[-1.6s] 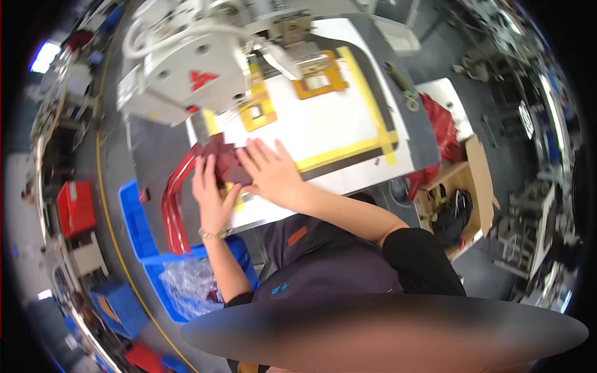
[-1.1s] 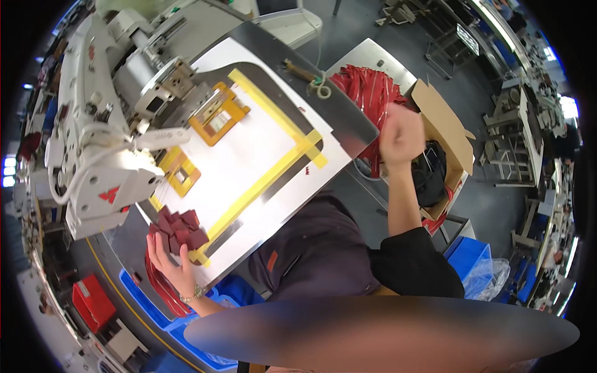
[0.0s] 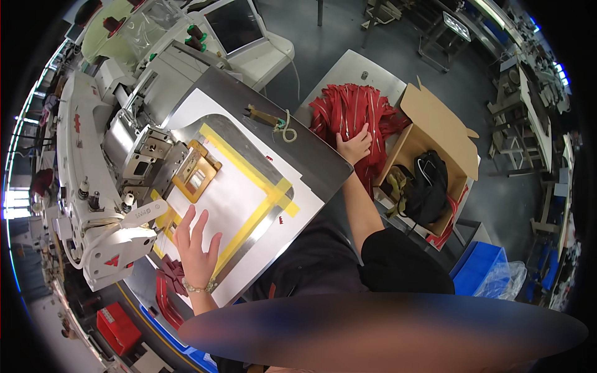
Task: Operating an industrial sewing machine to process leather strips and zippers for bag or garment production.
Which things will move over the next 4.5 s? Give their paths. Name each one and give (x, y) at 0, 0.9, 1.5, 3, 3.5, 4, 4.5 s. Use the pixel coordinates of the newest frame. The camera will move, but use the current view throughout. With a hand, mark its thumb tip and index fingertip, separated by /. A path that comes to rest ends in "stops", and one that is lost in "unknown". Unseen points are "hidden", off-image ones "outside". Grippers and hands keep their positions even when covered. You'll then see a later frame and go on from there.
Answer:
left hand: (214, 235)/(203, 213) (224, 238)/(215, 218) (224, 244)/(216, 227) (186, 238)/(180, 232) (191, 247)/(184, 242) (200, 257)/(193, 251) (188, 263)/(181, 258)
right hand: (338, 135)/(368, 124) (347, 111)/(354, 101) (357, 95)/(361, 95) (349, 123)/(333, 117) (340, 124)/(333, 124) (342, 122)/(334, 121) (356, 114)/(349, 111)

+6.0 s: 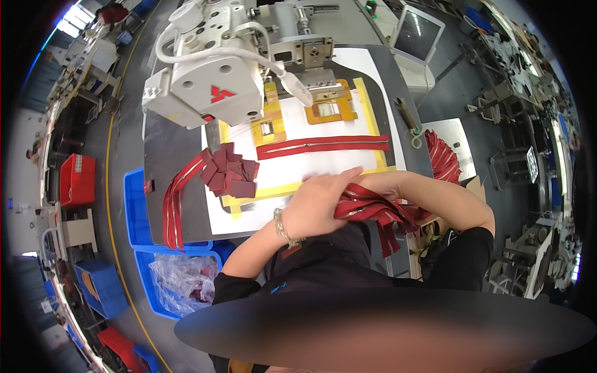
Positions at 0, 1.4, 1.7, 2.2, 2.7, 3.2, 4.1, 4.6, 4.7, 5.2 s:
bunch of red zippers: (375, 207) (319, 173) (314, 172) stops
left hand: (346, 212)/(358, 172) (303, 184)/(308, 161) (310, 179)/(310, 166) (302, 171)/(294, 165) (295, 159)/(293, 157) (294, 182)/(293, 173) (317, 208)/(310, 190) (302, 179)/(302, 176) (297, 173)/(297, 167) (320, 202)/(305, 188)
right hand: (341, 197)/(337, 203) (357, 160)/(357, 154) (355, 139)/(357, 138) (362, 136)/(364, 127) (352, 144)/(353, 142) (353, 156)/(354, 145) (359, 189)/(347, 172) (350, 160)/(348, 158) (351, 156)/(347, 152) (350, 174)/(349, 165)

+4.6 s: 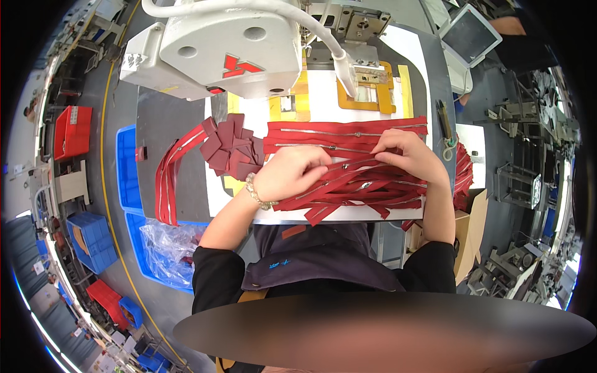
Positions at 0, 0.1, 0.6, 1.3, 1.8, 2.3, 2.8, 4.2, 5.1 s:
left hand: (321, 170)/(322, 166) (317, 161)/(318, 154) (336, 198)/(324, 181) (324, 181)/(315, 168) (315, 155)/(315, 151) (309, 162)/(322, 164) (319, 178)/(323, 171) (306, 146)/(304, 135) (311, 212)/(317, 202)
right hand: (378, 159)/(377, 155) (380, 154)/(376, 148) (375, 175)/(376, 164) (375, 162)/(379, 152) (369, 171)/(373, 164) (383, 187)/(378, 176) (370, 189)/(368, 180) (394, 156)/(379, 136) (361, 204)/(361, 190)

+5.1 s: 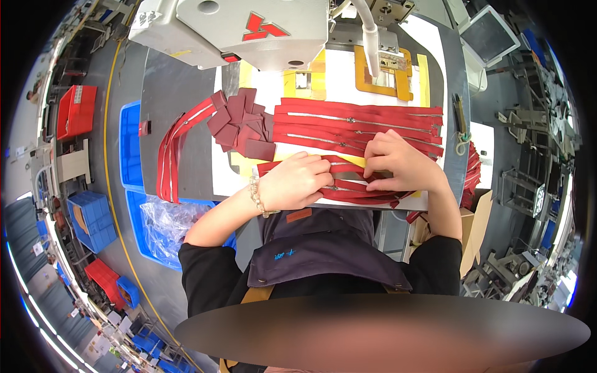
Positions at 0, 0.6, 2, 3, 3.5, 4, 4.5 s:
bunch of red zippers: (352, 183) (349, 175) (354, 162) stops
maroon leather tab: hidden hidden (237, 106) (329, 115) (324, 118) stops
left hand: (319, 195)/(326, 185) (320, 164)/(326, 159) (240, 120)/(238, 98) (321, 138)/(325, 127) (325, 124)/(316, 126) (321, 123)/(311, 124) (324, 123)/(310, 125)
right hand: (372, 189)/(373, 176) (373, 172)/(373, 167) (368, 128)/(371, 124) (336, 121)/(335, 123) (332, 122)/(330, 121) (329, 131)/(328, 123) (329, 131)/(330, 125)

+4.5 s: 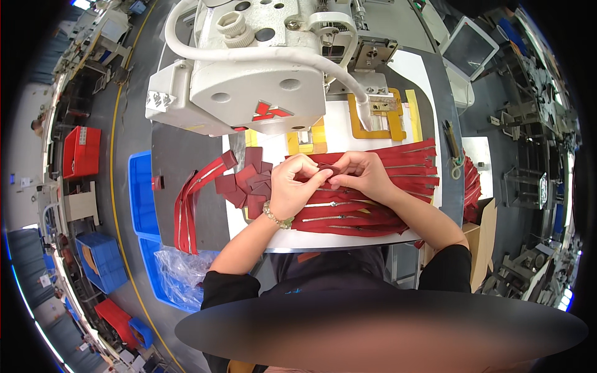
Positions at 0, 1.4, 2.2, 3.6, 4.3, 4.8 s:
maroon leather tab: (328, 171) (330, 170) (328, 176) (308, 138) stops
left hand: (326, 173)/(315, 177) (329, 173)/(315, 180) (326, 181)/(309, 184) (303, 156)/(304, 140) (281, 160)/(299, 143) (281, 159)/(300, 143)
right hand: (333, 181)/(332, 174) (336, 175)/(339, 174) (335, 180)/(337, 178) (310, 129)/(315, 133) (336, 146)/(315, 141) (338, 147)/(315, 143)

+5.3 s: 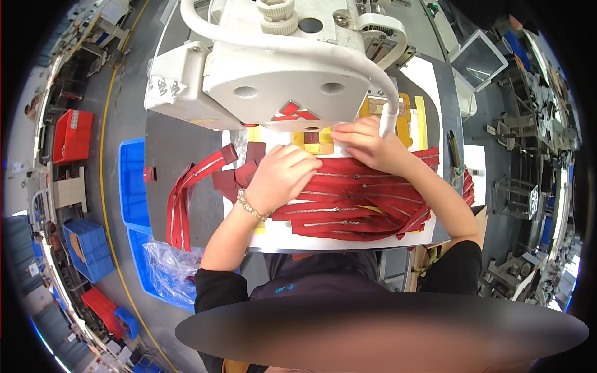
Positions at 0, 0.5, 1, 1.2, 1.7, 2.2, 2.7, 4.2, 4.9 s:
red zipper: (359, 176) (361, 175) (352, 168) (358, 137) (361, 134) (369, 134) (370, 133) hidden hidden
left hand: (310, 175)/(318, 165) (320, 183)/(316, 172) (320, 170)/(317, 164) (319, 162)/(319, 155) (333, 178)/(331, 146) (334, 181)/(329, 143) (331, 186)/(338, 165) (333, 210)/(333, 183) (335, 200)/(330, 177)
right hand: (349, 147)/(336, 136) (371, 181)/(364, 171) (369, 172)/(374, 170) (374, 131)/(382, 141) (363, 130)/(368, 132) (410, 123)/(416, 114) (344, 109)/(343, 90) (369, 158)/(351, 140) (361, 156)/(358, 145)

